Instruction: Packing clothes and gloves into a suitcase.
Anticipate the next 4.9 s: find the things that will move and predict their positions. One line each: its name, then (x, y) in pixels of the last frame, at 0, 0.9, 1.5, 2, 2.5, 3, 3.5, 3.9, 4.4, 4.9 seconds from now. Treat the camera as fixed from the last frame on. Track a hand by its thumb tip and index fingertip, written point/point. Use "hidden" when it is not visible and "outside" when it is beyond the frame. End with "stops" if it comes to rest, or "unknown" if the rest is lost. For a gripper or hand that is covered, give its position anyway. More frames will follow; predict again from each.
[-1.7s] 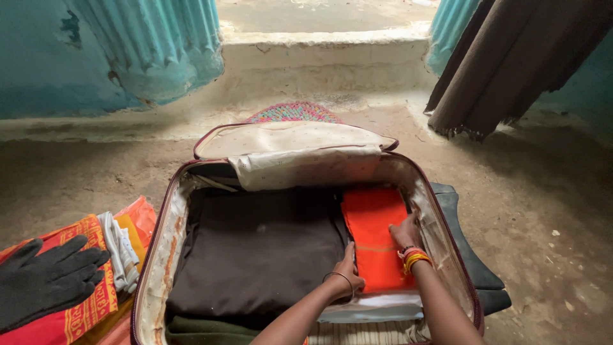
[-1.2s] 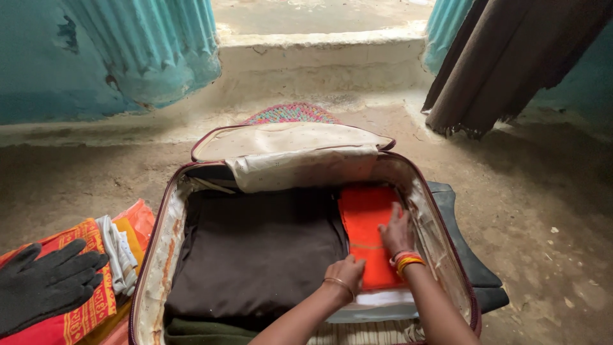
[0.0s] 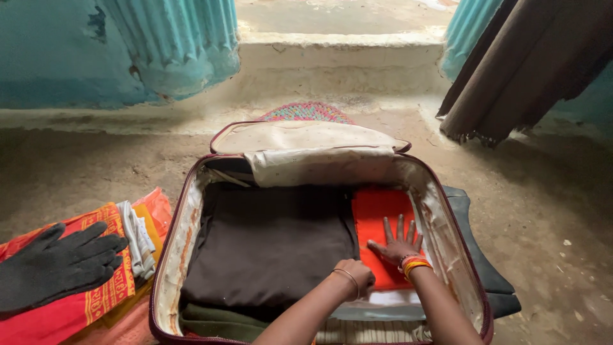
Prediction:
folded bright orange cloth: (382, 234) (377, 222) stops
dark glove with grey cuff: (56, 266) (56, 266) (56, 266) (56, 266) (64, 252) (70, 248) (69, 246) (66, 218) (241, 191) (332, 230)
left hand: (369, 287)/(366, 288) (369, 281)/(369, 277) (151, 208)/(154, 208) (44, 287)/(15, 283) (35, 259)/outside (60, 260)/(37, 268) (49, 262)/(30, 266) (33, 208)/outside (218, 178)/(192, 170) (310, 233)/(296, 222)
right hand: (368, 243)/(387, 218) (369, 266)/(378, 235) (172, 229)/(166, 211) (155, 237)/(170, 214) (135, 241)/(145, 241) (132, 245)/(140, 235) (130, 245)/(132, 221) (149, 211)/(144, 183) (291, 190)/(288, 168) (371, 225)/(369, 221)

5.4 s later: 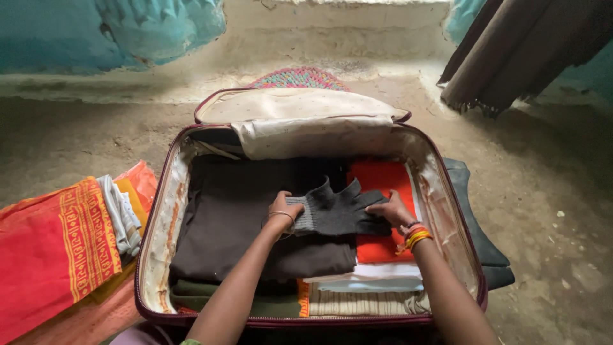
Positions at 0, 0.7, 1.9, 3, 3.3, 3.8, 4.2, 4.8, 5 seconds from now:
dark glove with grey cuff: (335, 213) (347, 258) (327, 274) (328, 274) (335, 257) (380, 272) (388, 275) (368, 246) (372, 238)
left hand: (302, 206)/(289, 194) (306, 263)/(309, 246) (296, 278)/(285, 261) (306, 264)/(310, 257) (315, 236)/(319, 234) (360, 271)/(369, 238) (367, 272)/(372, 239) (354, 242)/(360, 212) (348, 233)/(353, 206)
right hand: (366, 204)/(390, 190) (394, 240)/(396, 230) (364, 263)/(362, 253) (357, 259)/(359, 254) (365, 267)/(357, 259) (401, 252)/(397, 239) (403, 250)/(397, 241) (378, 246)/(358, 238) (382, 237)/(366, 229)

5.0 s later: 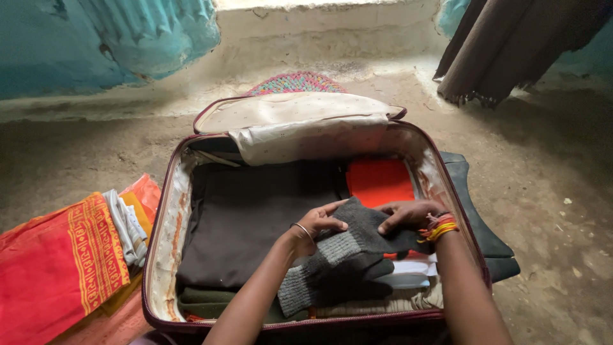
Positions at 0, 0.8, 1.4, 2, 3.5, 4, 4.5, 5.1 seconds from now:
dark glove with grey cuff: (369, 231) (393, 279) (379, 280) (379, 280) (374, 280) (372, 281) (396, 273) (398, 281)
dark glove with grey cuff: (332, 283) (332, 283) (317, 268) (310, 265) (322, 265) stops
left hand: (346, 228)/(351, 202) (364, 285)/(368, 252) (294, 274)/(276, 256) (279, 277)/(271, 266) (330, 291)/(325, 271) (332, 293)/(328, 277) (355, 281)/(356, 269) (366, 293)/(367, 265)
right hand: (381, 231)/(366, 225) (410, 243)/(404, 228) (340, 250)/(337, 233) (337, 265)/(330, 245) (397, 269)/(401, 255) (402, 275)/(406, 265) (415, 274)/(419, 264) (414, 257)/(417, 250)

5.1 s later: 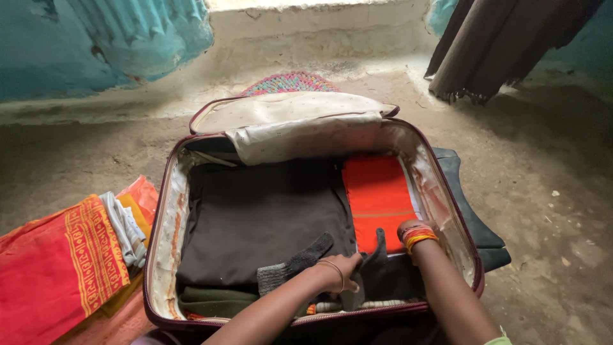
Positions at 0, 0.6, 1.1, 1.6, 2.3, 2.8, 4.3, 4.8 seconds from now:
dark glove with grey cuff: (302, 264) (302, 264) (302, 264) (302, 264) (302, 264) (302, 264) (287, 270) (289, 275)
left hand: (359, 290)/(359, 262) (349, 284)/(346, 269) (362, 279)/(360, 258) (394, 263)/(383, 248) (402, 269)/(404, 252) (355, 225)/(349, 219) (250, 264)/(242, 264) (299, 267)/(293, 242)
right hand: (405, 252)/(408, 245) (397, 258)/(401, 246) (402, 248)/(404, 241) (393, 234)/(401, 226) (392, 232)/(397, 230) (375, 221)/(379, 223) (370, 271)/(366, 258) (335, 248)/(334, 239)

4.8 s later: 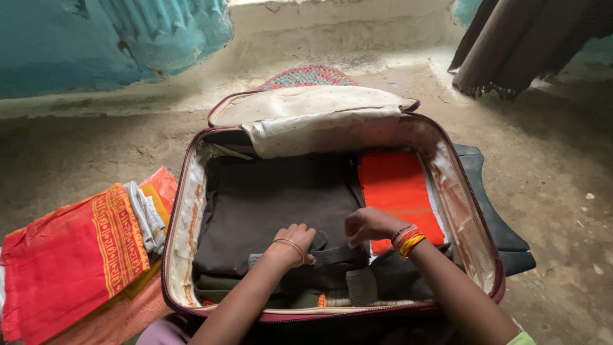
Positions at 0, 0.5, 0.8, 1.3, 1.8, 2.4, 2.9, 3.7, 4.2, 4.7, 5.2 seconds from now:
dark glove with grey cuff: (397, 279) (397, 279) (397, 279) (409, 284) (399, 249) (398, 250) (398, 252) (394, 284) stops
red cloth with yellow patterned border: (74, 257) (74, 257) (74, 257) (74, 257) (74, 257) (74, 257) (74, 257) (74, 257) (74, 257) (74, 257) (111, 241)
left hand: (315, 261)/(310, 238) (313, 267)/(310, 254) (320, 266)/(313, 254) (424, 248)/(436, 244) (450, 251)/(464, 250) (444, 243)/(464, 246) (431, 236)/(450, 237) (344, 252)/(339, 237) (336, 229)/(335, 227) (208, 170)/(206, 163) (99, 260)/(56, 258)
right hand: (351, 245)/(351, 236) (350, 261)/(348, 252) (353, 246)/(359, 240) (398, 175)/(408, 175) (392, 185)/(400, 183) (395, 190)/(401, 188) (395, 206)/(401, 199) (405, 223)/(406, 205) (399, 220)/(404, 210) (258, 180)/(252, 175) (169, 228)/(164, 209)

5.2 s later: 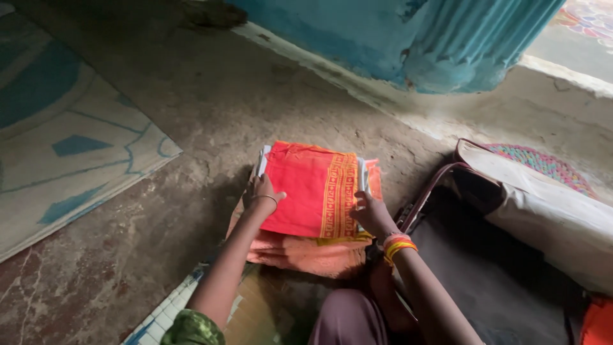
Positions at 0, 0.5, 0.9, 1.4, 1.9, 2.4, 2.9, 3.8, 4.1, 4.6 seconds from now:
red cloth with yellow patterned border: (308, 191) (309, 191) (312, 190) (316, 191) (345, 211) (397, 233) (424, 242) (448, 271) (449, 266) (451, 274)
left hand: (285, 195)/(264, 174) (284, 198)/(263, 184) (286, 199)/(271, 183) (283, 191)/(264, 176) (323, 209)/(321, 209) (334, 239)/(333, 238) (379, 220)/(369, 180) (423, 258)/(405, 218) (417, 250)/(403, 246) (428, 256)/(420, 248)
right hand: (352, 211)/(357, 194) (345, 209)/(357, 188) (346, 212)/(343, 191) (360, 201)/(355, 179) (390, 178)/(376, 156) (484, 226)/(463, 203) (500, 271)/(478, 246) (500, 310)/(501, 285) (516, 304)/(507, 276) (496, 304)/(495, 287)

